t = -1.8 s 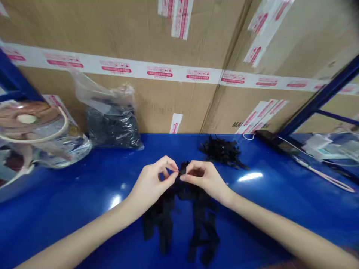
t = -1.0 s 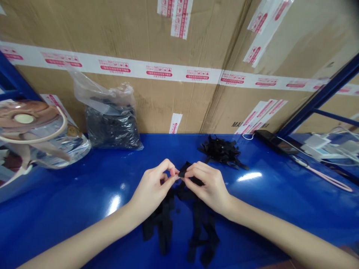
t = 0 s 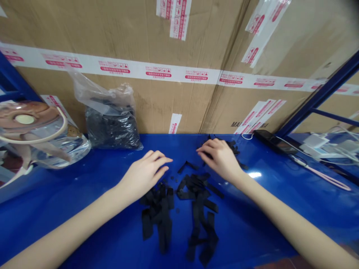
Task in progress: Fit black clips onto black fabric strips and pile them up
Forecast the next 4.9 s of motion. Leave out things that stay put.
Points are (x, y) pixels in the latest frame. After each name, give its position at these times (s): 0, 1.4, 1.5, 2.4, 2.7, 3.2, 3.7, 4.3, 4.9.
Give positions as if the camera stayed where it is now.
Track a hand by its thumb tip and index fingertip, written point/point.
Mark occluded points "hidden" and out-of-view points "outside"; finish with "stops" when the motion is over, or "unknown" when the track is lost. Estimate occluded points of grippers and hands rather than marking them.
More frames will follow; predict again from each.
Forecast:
black fabric strip: (187, 164) (177, 168) (177, 169) (178, 174) (179, 174) (180, 167) (177, 163) (180, 168) (178, 173)
left hand: (166, 166)/(172, 162) (174, 169)/(173, 169) (174, 170)/(173, 172) (179, 176)/(177, 177) (178, 173)/(178, 179) (168, 168)/(169, 169) (172, 170)/(176, 172) (178, 174)/(183, 171) (167, 173)/(172, 176)
right hand: (200, 153)/(198, 153) (183, 174)/(182, 174) (183, 174)/(181, 176) (181, 177)/(179, 173) (183, 176)/(180, 175) (184, 170)/(183, 169) (185, 168)/(182, 163) (186, 167)/(185, 166) (187, 170)/(185, 173)

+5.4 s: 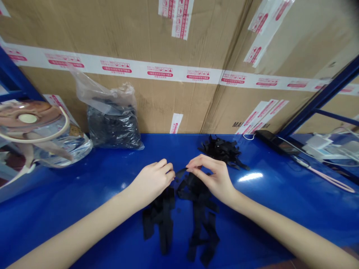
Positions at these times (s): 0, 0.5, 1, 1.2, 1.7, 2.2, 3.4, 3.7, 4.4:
black fabric strip: (182, 173) (181, 175) (177, 185) (179, 181) (183, 176) (180, 182) (184, 173) (183, 175) hidden
left hand: (172, 177)/(170, 179) (164, 175)/(166, 178) (169, 173)/(174, 168) (176, 176)/(177, 172) (180, 175)/(178, 174) (177, 172)/(176, 171) (182, 179)/(181, 167) (183, 182)/(184, 168) (158, 167)/(159, 167)
right hand: (190, 169)/(188, 172) (189, 173)/(187, 175) (184, 181)/(181, 184) (184, 181)/(182, 183) (186, 174)/(187, 176) (184, 182)/(181, 185) (188, 171)/(185, 172) (188, 170)/(186, 173) (219, 142)/(214, 141)

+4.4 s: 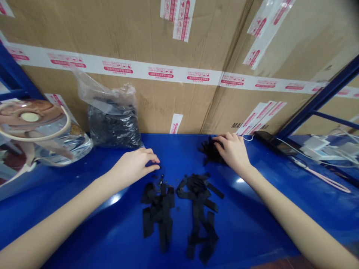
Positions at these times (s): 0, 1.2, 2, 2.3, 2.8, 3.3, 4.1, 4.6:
black fabric strip: hidden (173, 188) (175, 159) (181, 164) (186, 166) (191, 158) (196, 160) (184, 182)
left hand: (158, 166)/(159, 166) (174, 190)/(176, 193) (176, 170)/(179, 164) (179, 177)/(186, 174) (181, 181)/(191, 175) (171, 172)/(174, 174) (181, 172)/(184, 177) (183, 174)/(183, 178)
right hand: (218, 142)/(213, 141) (186, 175)/(184, 177) (185, 178)/(185, 178) (185, 171)/(185, 170) (184, 171)/(187, 171) (194, 158)/(195, 158) (197, 161)/(197, 161) (184, 183)/(182, 183)

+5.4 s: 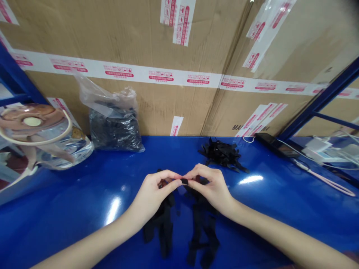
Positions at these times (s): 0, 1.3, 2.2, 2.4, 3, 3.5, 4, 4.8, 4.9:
black fabric strip: hidden (167, 196) (172, 173) (171, 175) (176, 171) (182, 172) (189, 166) (181, 219) (179, 212)
left hand: (181, 182)/(183, 182) (165, 190)/(173, 193) (172, 177)/(166, 179) (173, 172)/(168, 167) (176, 182)/(183, 169) (180, 188)/(190, 169) (170, 171)/(178, 161) (174, 187)/(170, 191) (172, 186)/(168, 190)
right hand: (186, 182)/(184, 183) (220, 143)/(216, 141) (178, 183)/(178, 184) (183, 177)/(180, 180) (184, 176)/(184, 172) (183, 176)/(185, 178) (188, 167)/(194, 173) (180, 228)/(181, 227) (179, 222)/(179, 220)

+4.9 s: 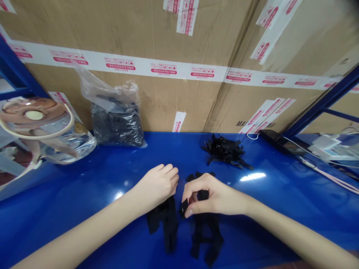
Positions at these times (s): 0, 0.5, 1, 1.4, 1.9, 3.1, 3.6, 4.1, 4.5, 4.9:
black fabric strip: (185, 207) (186, 176) (185, 171) (187, 173) (223, 133) hidden hidden hidden hidden hidden
black fabric strip: hidden hidden hidden hidden hidden (181, 173) (185, 170) (188, 171) (189, 174) (183, 186)
left hand: (176, 181)/(172, 186) (178, 177)/(181, 183) (183, 178)/(181, 182) (180, 176)/(181, 182) (194, 215)/(205, 212) (181, 176)/(188, 164) (183, 181)/(191, 168) (183, 183)/(196, 169) (183, 179)/(195, 166) (156, 169)/(158, 171)
right hand: (184, 217)/(184, 215) (185, 181)/(187, 182) (186, 178)/(189, 181) (189, 180)/(190, 188) (228, 136)/(225, 136) (195, 183)/(195, 181) (189, 175)/(190, 172) (187, 176)/(189, 172) (190, 174)/(196, 175) (189, 180)/(193, 182)

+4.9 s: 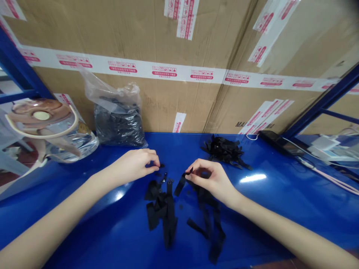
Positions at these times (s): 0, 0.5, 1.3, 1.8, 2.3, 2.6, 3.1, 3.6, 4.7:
black fabric strip: (181, 183) (180, 186) (182, 186) (183, 183) (182, 184) (182, 184) (182, 181) (185, 175) (186, 174)
left hand: (156, 168)/(158, 169) (159, 172)/(158, 177) (164, 172)/(163, 176) (170, 167)/(172, 171) (158, 160)/(161, 158) (163, 162)/(161, 166) (178, 166)/(177, 173) (185, 174)/(185, 174) (182, 173)/(181, 178)
right hand: (187, 177)/(191, 179) (185, 183)/(185, 183) (186, 184)/(184, 184) (187, 182)/(187, 182) (186, 182)/(186, 182) (186, 182)/(186, 183) (187, 179)/(186, 180) (186, 175)/(191, 175) (186, 176)/(191, 180)

